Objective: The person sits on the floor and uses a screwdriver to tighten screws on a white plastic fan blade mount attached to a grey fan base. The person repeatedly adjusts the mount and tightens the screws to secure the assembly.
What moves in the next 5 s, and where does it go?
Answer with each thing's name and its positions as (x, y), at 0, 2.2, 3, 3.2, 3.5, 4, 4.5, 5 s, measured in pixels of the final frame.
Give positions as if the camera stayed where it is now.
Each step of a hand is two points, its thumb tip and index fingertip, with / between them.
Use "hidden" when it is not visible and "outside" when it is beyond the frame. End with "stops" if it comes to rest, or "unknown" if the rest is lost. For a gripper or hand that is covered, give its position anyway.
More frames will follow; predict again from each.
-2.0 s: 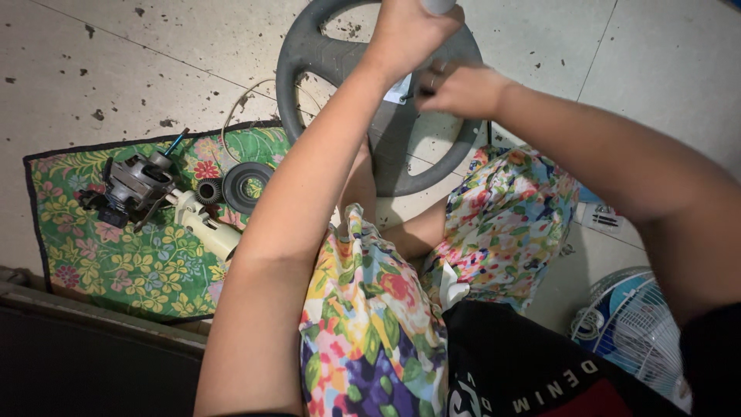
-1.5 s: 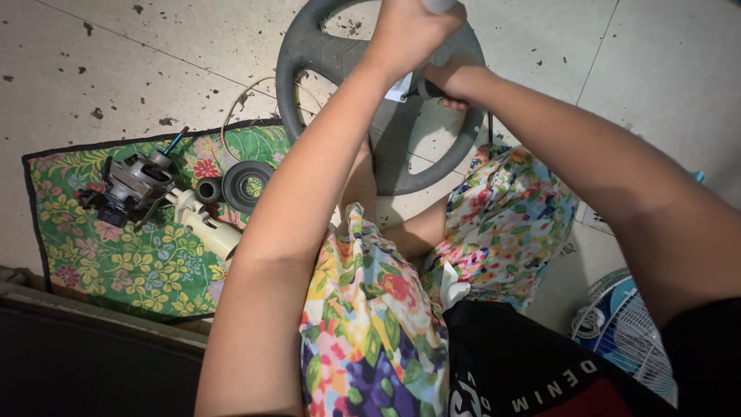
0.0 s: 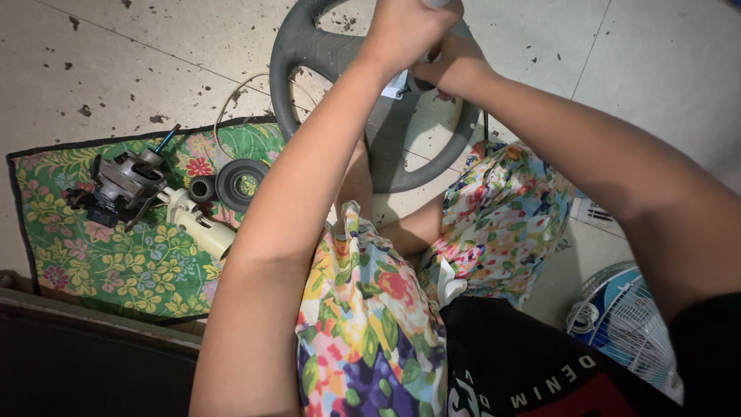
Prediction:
right hand: (413, 69)/(434, 72) (410, 83)/(439, 88) (411, 75)/(438, 95) (411, 84)/(435, 81) (439, 99)/(416, 95) (407, 76)/(430, 90) (428, 106)/(416, 97) (413, 88)/(426, 71)

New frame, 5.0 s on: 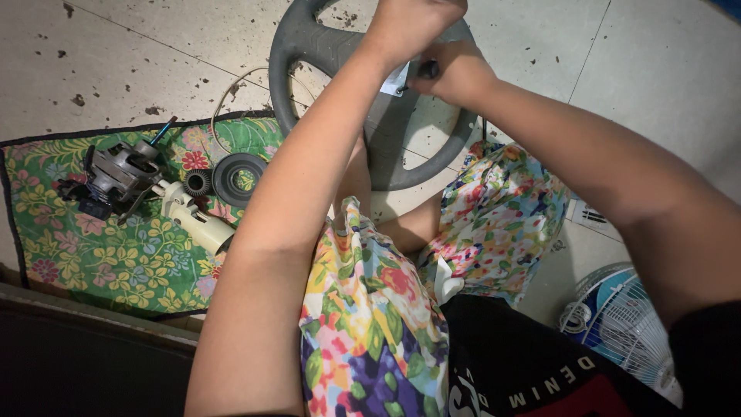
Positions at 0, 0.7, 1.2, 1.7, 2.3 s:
right hand: (414, 87)/(427, 70) (410, 96)/(416, 79) (413, 88)/(422, 66) (418, 97)/(422, 78) (434, 107)/(427, 92)

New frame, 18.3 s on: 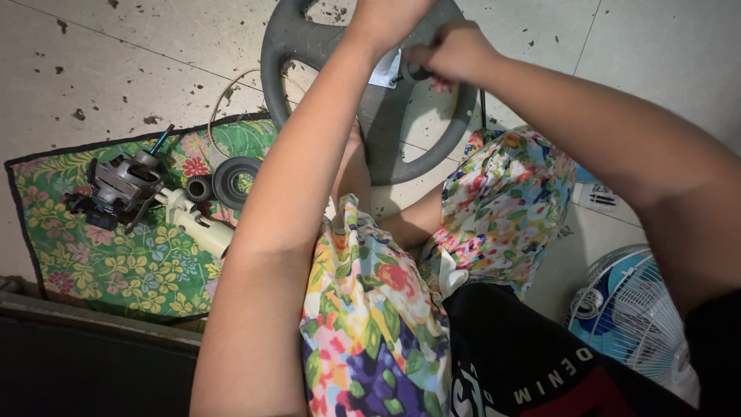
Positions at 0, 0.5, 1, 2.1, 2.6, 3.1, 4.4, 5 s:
stubby black and grey screwdriver: (417, 71) (412, 78) (413, 69) (411, 75) (411, 68) (410, 74) (471, 113) (473, 113)
white fan pole with square mounting plate: hidden hidden (388, 71) (387, 72) (388, 70) (387, 72) (418, 21) (418, 21)
right hand: (408, 65)/(425, 65) (421, 87)/(410, 71) (434, 85)/(411, 74) (399, 74)/(420, 73) (412, 82)/(418, 69) (436, 94)/(411, 90) (486, 116)/(488, 102) (489, 115)/(490, 102)

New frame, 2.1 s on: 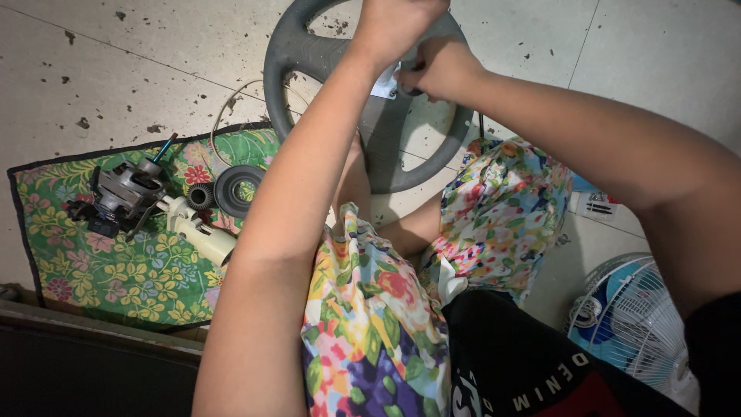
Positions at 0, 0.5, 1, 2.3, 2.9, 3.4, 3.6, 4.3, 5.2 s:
stubby black and grey screwdriver: (410, 83) (410, 77) (409, 82) (469, 120) (471, 120) (470, 120) (472, 120) (472, 169) (594, 249)
white fan pole with square mounting plate: (387, 81) (387, 79) (387, 81) (418, 33) (418, 33) (418, 33) (418, 33) (418, 33) (391, 27)
left hand: (442, 2)/(432, 2) (439, 4)/(432, 2) (443, 1)/outside (392, 108)/(392, 96) (393, 109)/(395, 100) (391, 106)/(387, 110) (399, 103)/(393, 104) (436, 162)/(437, 166) outside
right hand: (398, 82)/(419, 81) (411, 91)/(417, 78) (435, 102)/(410, 98) (484, 124)/(486, 110) (487, 122)/(488, 109) (486, 122)/(487, 110) (488, 122)/(488, 109) (458, 168)/(457, 166) (602, 230)/(591, 231)

